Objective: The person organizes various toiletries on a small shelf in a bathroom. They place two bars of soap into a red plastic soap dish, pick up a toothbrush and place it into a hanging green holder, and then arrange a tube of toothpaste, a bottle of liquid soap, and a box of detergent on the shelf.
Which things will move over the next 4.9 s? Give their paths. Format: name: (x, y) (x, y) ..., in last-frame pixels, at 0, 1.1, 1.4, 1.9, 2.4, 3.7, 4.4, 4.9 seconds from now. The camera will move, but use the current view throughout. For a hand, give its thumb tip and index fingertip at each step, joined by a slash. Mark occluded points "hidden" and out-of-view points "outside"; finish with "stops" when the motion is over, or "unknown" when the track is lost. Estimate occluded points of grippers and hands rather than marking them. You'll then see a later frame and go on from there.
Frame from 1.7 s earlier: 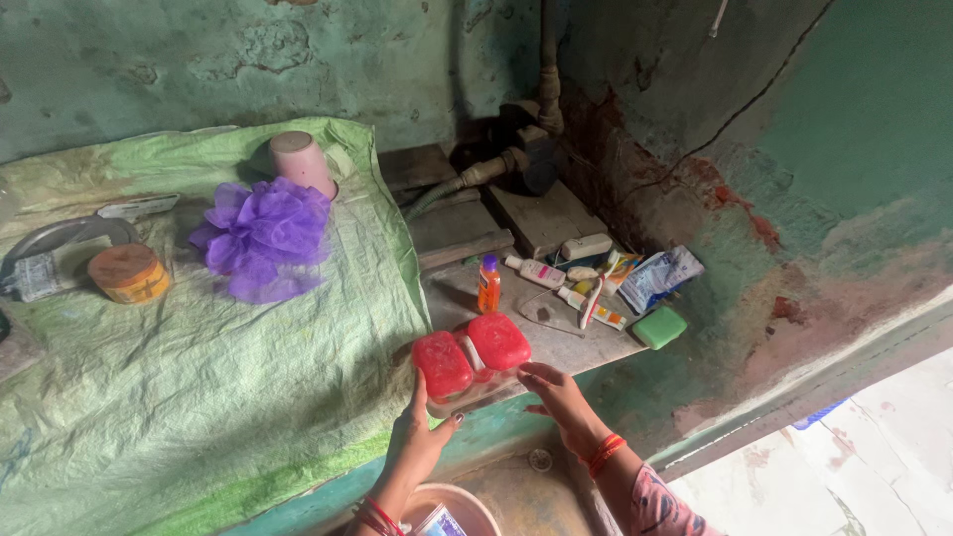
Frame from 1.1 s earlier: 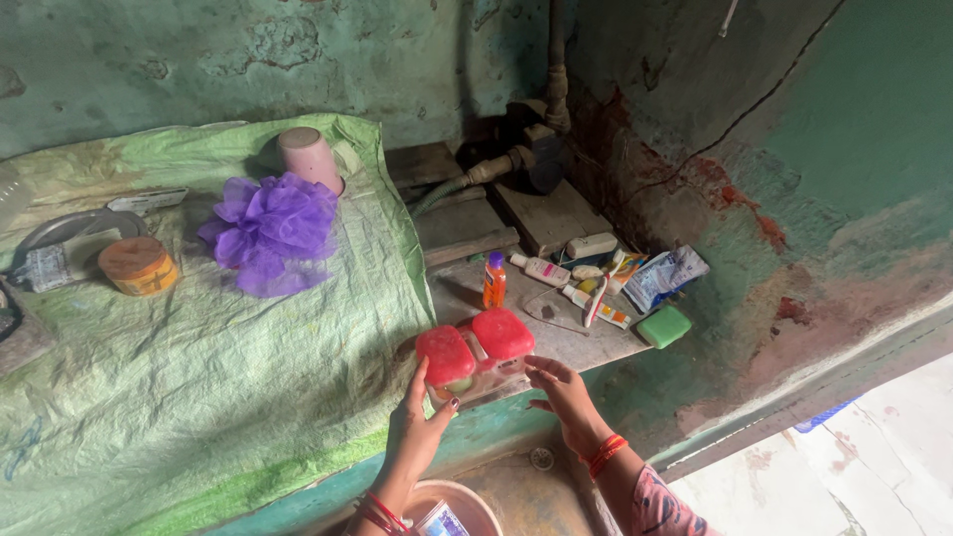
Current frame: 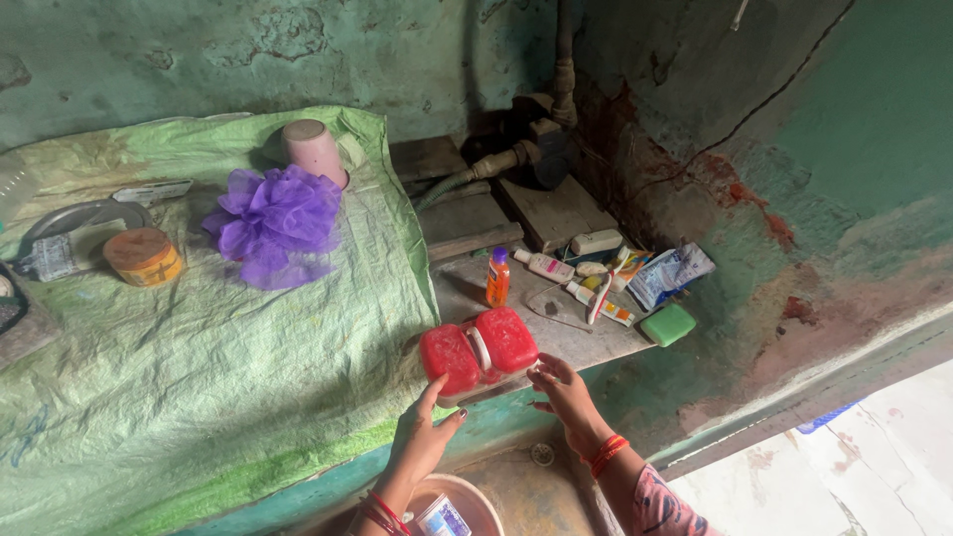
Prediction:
red-lidded plastic soap dish: (479, 357) (476, 345) (474, 340) (468, 336) (464, 333) (467, 323) (470, 333) (464, 320)
left hand: (465, 412)/(446, 374) (455, 384)/(442, 351) (443, 356)/(425, 318) (443, 338)/(422, 302) (432, 340)/(408, 307) (446, 390)/(424, 357) (447, 389)/(436, 366) (420, 352)/(398, 314)
right hand: (531, 371)/(538, 356) (522, 344)/(531, 315) (505, 317)/(520, 284) (519, 357)/(520, 329) (523, 357)/(523, 337) (443, 393)/(446, 343) (445, 364)/(449, 355) (442, 355)/(436, 326)

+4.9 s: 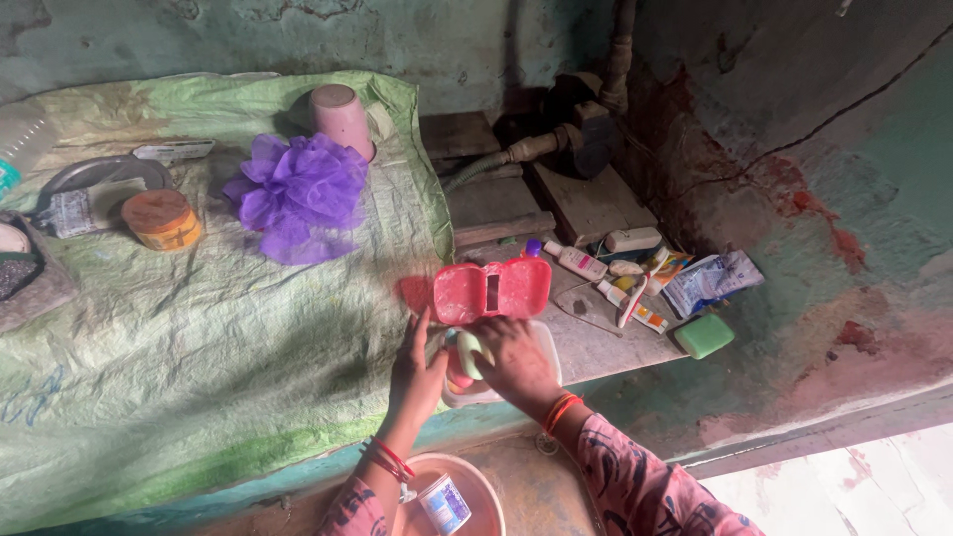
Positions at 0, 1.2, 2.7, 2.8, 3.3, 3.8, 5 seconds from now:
small teal soap scrap: hidden hidden (484, 322) (492, 320) (509, 363) (636, 471) hidden
left hand: (445, 349)/(424, 306) (449, 388)/(442, 358) (462, 379)/(454, 370) (462, 367)/(450, 356) (496, 349)/(482, 336) (468, 351)/(436, 316) (454, 357)/(445, 334)
right hand: (470, 358)/(466, 325) (452, 346)/(460, 336) (489, 314)/(473, 320) (514, 308)/(492, 312) (521, 341)/(503, 348) (633, 442)/(631, 450) (569, 400)/(557, 411)

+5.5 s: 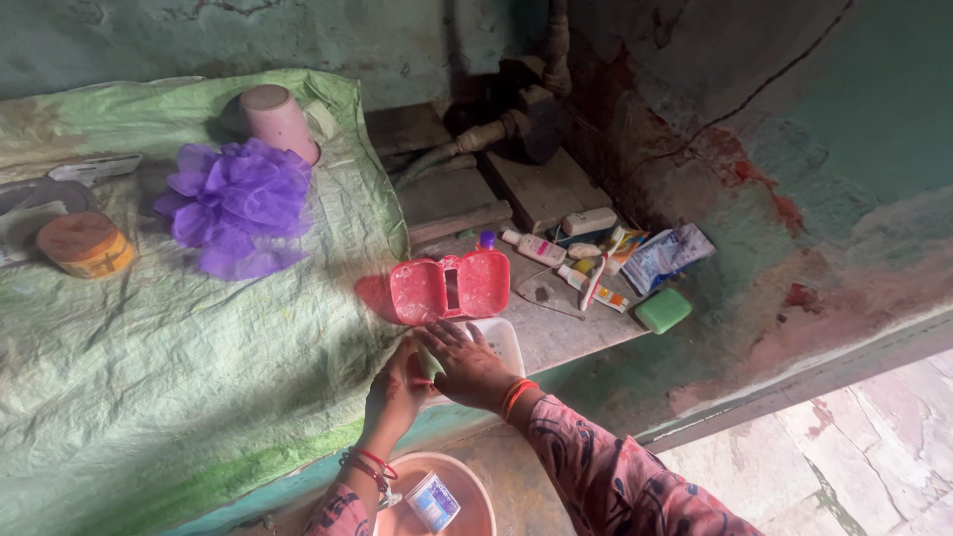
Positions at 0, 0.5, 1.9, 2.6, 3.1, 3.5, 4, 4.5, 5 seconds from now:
green rectangular soap bar: (663, 310) (663, 310) (663, 310) (663, 310) (671, 312) (666, 311) (667, 305) (656, 312) (538, 340)
thin metal tongue cleaner: (548, 307) (548, 307) hidden (573, 310) (571, 322) stops
left hand: (430, 383)/(409, 334) (424, 373)/(407, 332) (438, 379)/(430, 350) (432, 387)/(419, 358) (435, 392)/(415, 361) (444, 391)/(423, 356) (439, 390)/(418, 357) (445, 392)/(426, 358) (500, 408)/(489, 359)
right hand: (430, 380)/(420, 331) (446, 385)/(429, 352) (572, 311)/(572, 285) (577, 329)/(580, 304) (655, 318)/(690, 312) (662, 313)/(664, 326) (657, 306)/(666, 315) (653, 326)/(656, 319) (558, 358)/(557, 343)

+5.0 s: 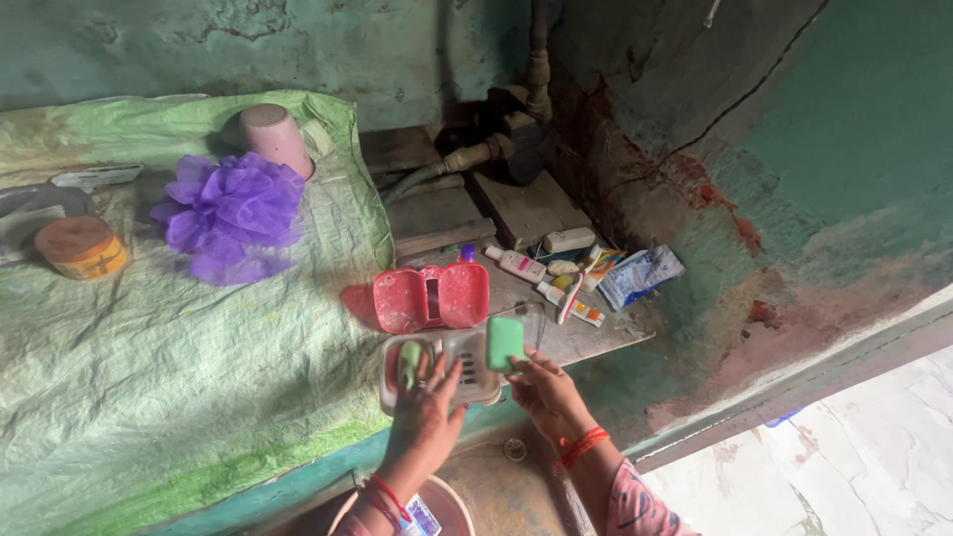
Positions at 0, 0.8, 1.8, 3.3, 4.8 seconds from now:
green rectangular soap bar: (505, 344) (465, 363) (459, 361) (470, 354) (470, 354)
orange liquid soap bottle with purple cap: (468, 255) (468, 255) (468, 255) (468, 255) (517, 276)
left hand: (465, 404)/(456, 358) (425, 407)/(411, 352) (432, 414)/(407, 362) (404, 404)/(373, 378) (407, 398)/(393, 372)
right hand: (524, 361)/(525, 349) (472, 371)/(489, 349) (462, 374)/(471, 332) (496, 319)/(501, 299) (518, 254)/(515, 244)

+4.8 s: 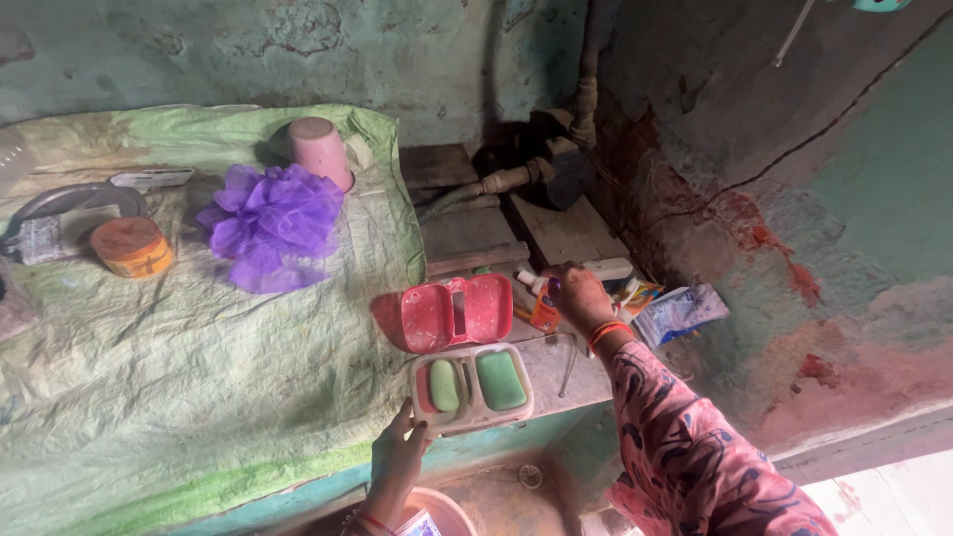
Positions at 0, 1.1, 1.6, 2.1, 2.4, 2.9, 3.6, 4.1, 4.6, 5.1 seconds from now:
red-lidded plastic soap dish: (466, 354) (453, 364) (464, 380) (460, 390) (460, 389) (457, 380) (450, 372) (451, 373) (458, 369) (461, 350)
left hand: (423, 426)/(411, 396) (411, 435)/(398, 410) (423, 421)/(397, 394) (418, 436)/(392, 403) (418, 439)/(393, 405) (422, 420)/(388, 380) (426, 409)/(386, 368) (420, 410)/(383, 366) (422, 406)/(403, 372) (422, 385)/(409, 355)
right hand: (549, 284)/(546, 273) (509, 339)/(503, 321) (504, 302)/(491, 308) (466, 289)/(476, 273) (461, 285)/(456, 275) (486, 308)/(474, 300) (607, 520)/(598, 513) (626, 454)/(614, 444) (513, 366)/(515, 346) (526, 348)/(517, 333)

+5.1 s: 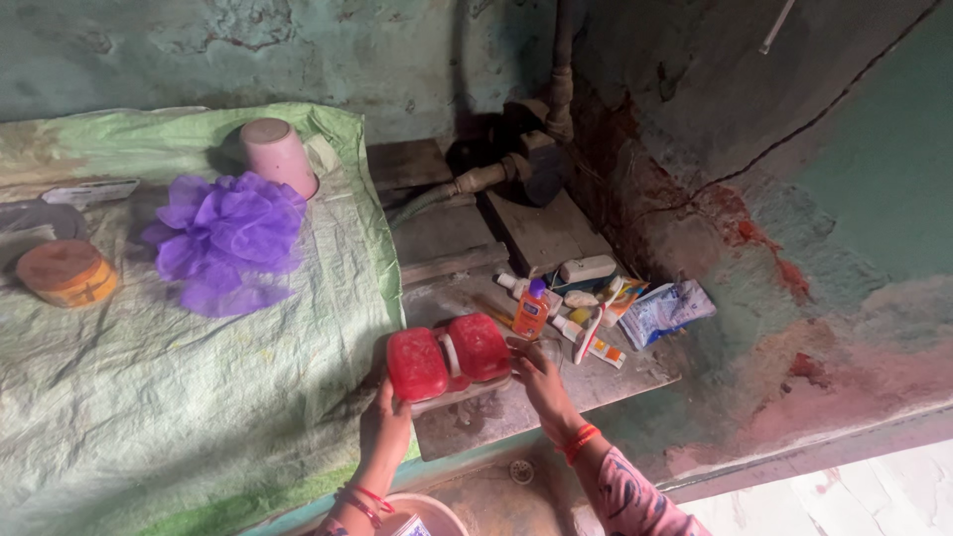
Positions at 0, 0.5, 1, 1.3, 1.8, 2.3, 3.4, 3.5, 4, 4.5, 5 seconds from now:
white and pink toothbrush: (594, 325) (594, 325) (594, 325) (594, 325) (594, 325) (598, 325) (590, 354) (649, 322) outside outside outside
thin metal tongue cleaner: hidden hidden hidden (530, 383) (549, 392) (488, 402) (562, 407) (591, 391) (916, 207) (915, 107) (832, 94)
left hand: (410, 400)/(394, 369) (412, 395)/(394, 359) (416, 390)/(409, 341) (428, 414)/(419, 355) (516, 454)/(513, 423) (503, 430)/(514, 422) (556, 389)/(564, 373) (589, 361)/(596, 351) outside outside outside/(882, 6)
right hand: (519, 358)/(508, 340) (531, 364)/(525, 347) (515, 366)/(520, 336) (533, 408)/(555, 392) (550, 427)/(559, 405) (589, 357)/(603, 341) (595, 444)/(617, 333) (650, 423)/(689, 297) outside outside outside

